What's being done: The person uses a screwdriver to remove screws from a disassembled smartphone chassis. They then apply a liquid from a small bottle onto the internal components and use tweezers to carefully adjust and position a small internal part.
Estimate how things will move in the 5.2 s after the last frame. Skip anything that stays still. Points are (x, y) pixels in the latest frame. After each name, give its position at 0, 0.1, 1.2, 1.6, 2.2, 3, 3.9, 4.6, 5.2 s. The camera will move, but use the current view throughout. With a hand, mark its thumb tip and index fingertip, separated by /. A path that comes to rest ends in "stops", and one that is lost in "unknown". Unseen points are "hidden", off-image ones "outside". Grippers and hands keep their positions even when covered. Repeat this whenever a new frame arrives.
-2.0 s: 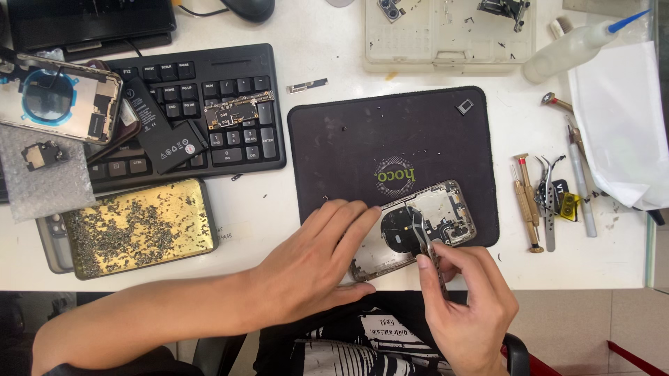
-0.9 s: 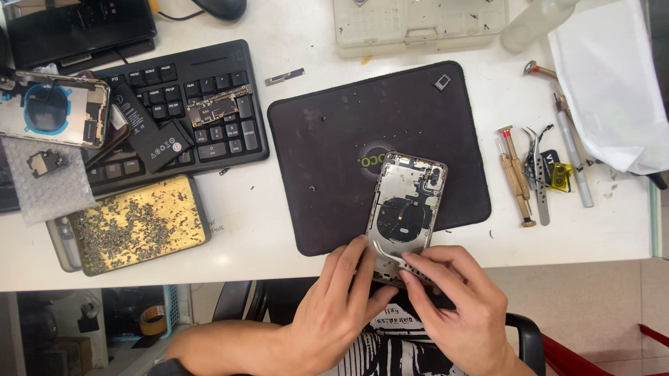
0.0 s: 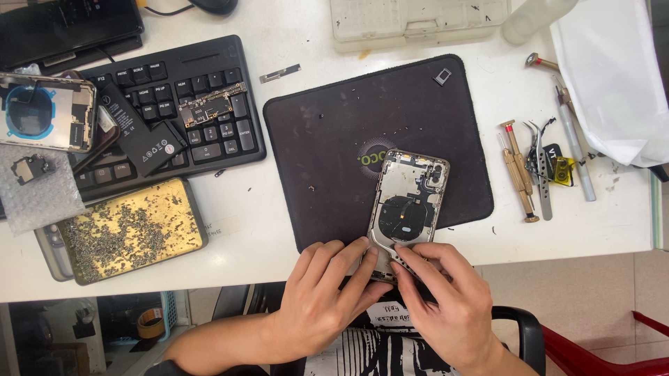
curved metal tweezers with perforated handle: (406, 265) (406, 265) (417, 257) (415, 262) (414, 260) (415, 257) (407, 260) (408, 256) (409, 254)
right hand: (397, 266)/(400, 245) (397, 266)/(401, 244) (420, 261)/(413, 235) (402, 260)/(403, 235) (402, 259)/(403, 236) (411, 268)/(399, 252) (398, 263)/(403, 228) (398, 258)/(400, 228) (399, 256)/(399, 229)

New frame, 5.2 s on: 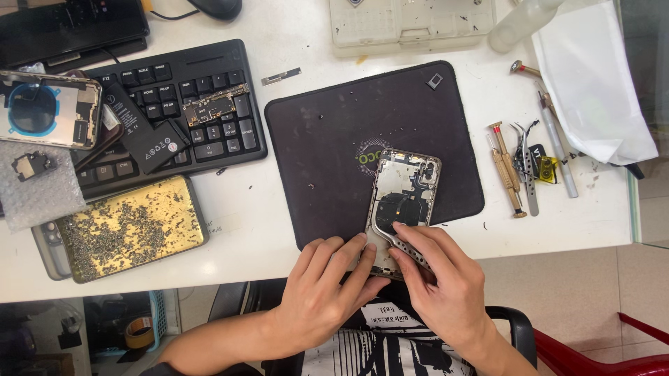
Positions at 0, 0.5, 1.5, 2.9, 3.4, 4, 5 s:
curved metal tweezers with perforated handle: (407, 250) (417, 251) (408, 256) (407, 250) (406, 250) (406, 249) (437, 233)
left hand: (385, 286)/(370, 249) (384, 286)/(369, 250) (385, 286)/(369, 249) (384, 285)/(369, 249) (380, 259)/(367, 226) (365, 238)/(367, 214) (354, 229)/(369, 210)
right hand: (397, 252)/(397, 225) (406, 253)/(408, 228) (397, 254)/(400, 230) (394, 246)/(399, 226) (394, 245)/(399, 225) (395, 245)/(399, 227) (422, 226)/(431, 207)

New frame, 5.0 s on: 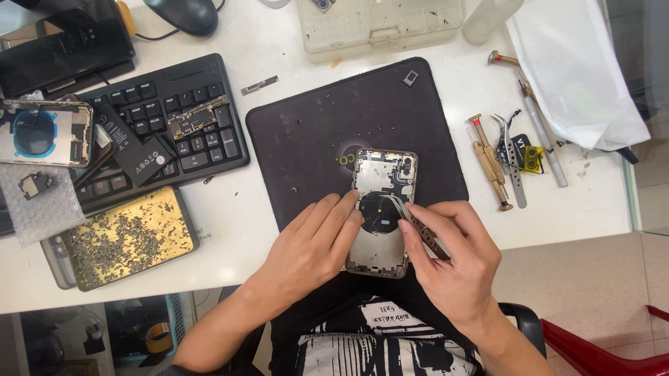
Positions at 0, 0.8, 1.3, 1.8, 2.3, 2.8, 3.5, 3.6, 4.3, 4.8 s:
curved metal tweezers with perforated handle: (420, 228) (418, 224) (418, 223) (417, 223) (410, 216) (395, 229) (390, 225) stops
left hand: (340, 228)/(352, 208) (355, 215)/(351, 200) (354, 211)/(348, 203) (354, 212)/(348, 204) (355, 226)/(350, 208) (350, 226)/(349, 213) (351, 227)/(346, 212) stops
right hand: (406, 222)/(413, 202) (400, 220)/(407, 201) (400, 219)/(407, 198) (398, 220)/(405, 199) (396, 215)/(398, 195) (386, 235)/(379, 210) (382, 231)/(377, 207) stops

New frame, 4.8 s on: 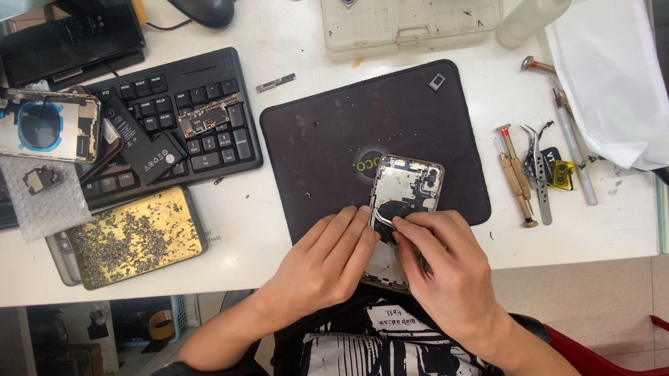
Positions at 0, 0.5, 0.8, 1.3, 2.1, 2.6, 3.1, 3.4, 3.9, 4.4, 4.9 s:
left hand: (370, 236)/(364, 224) (370, 235)/(362, 224) (370, 236)/(362, 225) (365, 239)/(363, 225) (366, 237)/(364, 226) (362, 238)/(364, 224) stops
right hand: (400, 238)/(398, 219) (399, 239)/(396, 220) (399, 236)/(398, 219) (403, 237)/(401, 221) (401, 244)/(399, 225) (402, 244)/(397, 226) (405, 244)/(400, 224) (404, 244)/(399, 224) (412, 246)/(402, 225) stops

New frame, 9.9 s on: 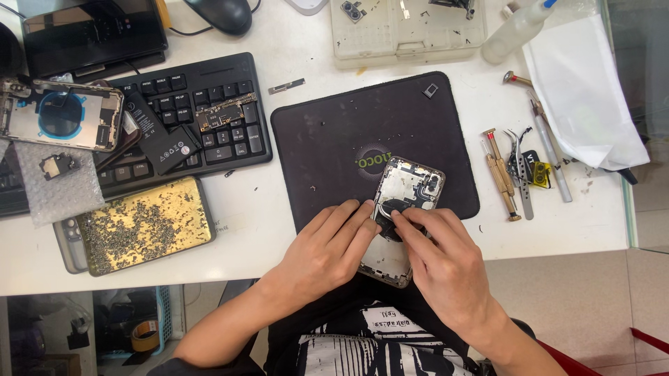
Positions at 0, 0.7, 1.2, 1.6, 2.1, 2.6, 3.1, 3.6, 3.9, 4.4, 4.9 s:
left hand: (359, 233)/(366, 219) (361, 232)/(367, 217) (360, 231)/(367, 217) (359, 231)/(366, 217) (374, 231)/(368, 217) stops
right hand: (408, 238)/(397, 213) (404, 235)/(396, 213) (404, 234)/(396, 210) (405, 232)/(398, 208) (401, 230)/(396, 209) (400, 227)/(396, 206) (399, 224)/(396, 205) stops

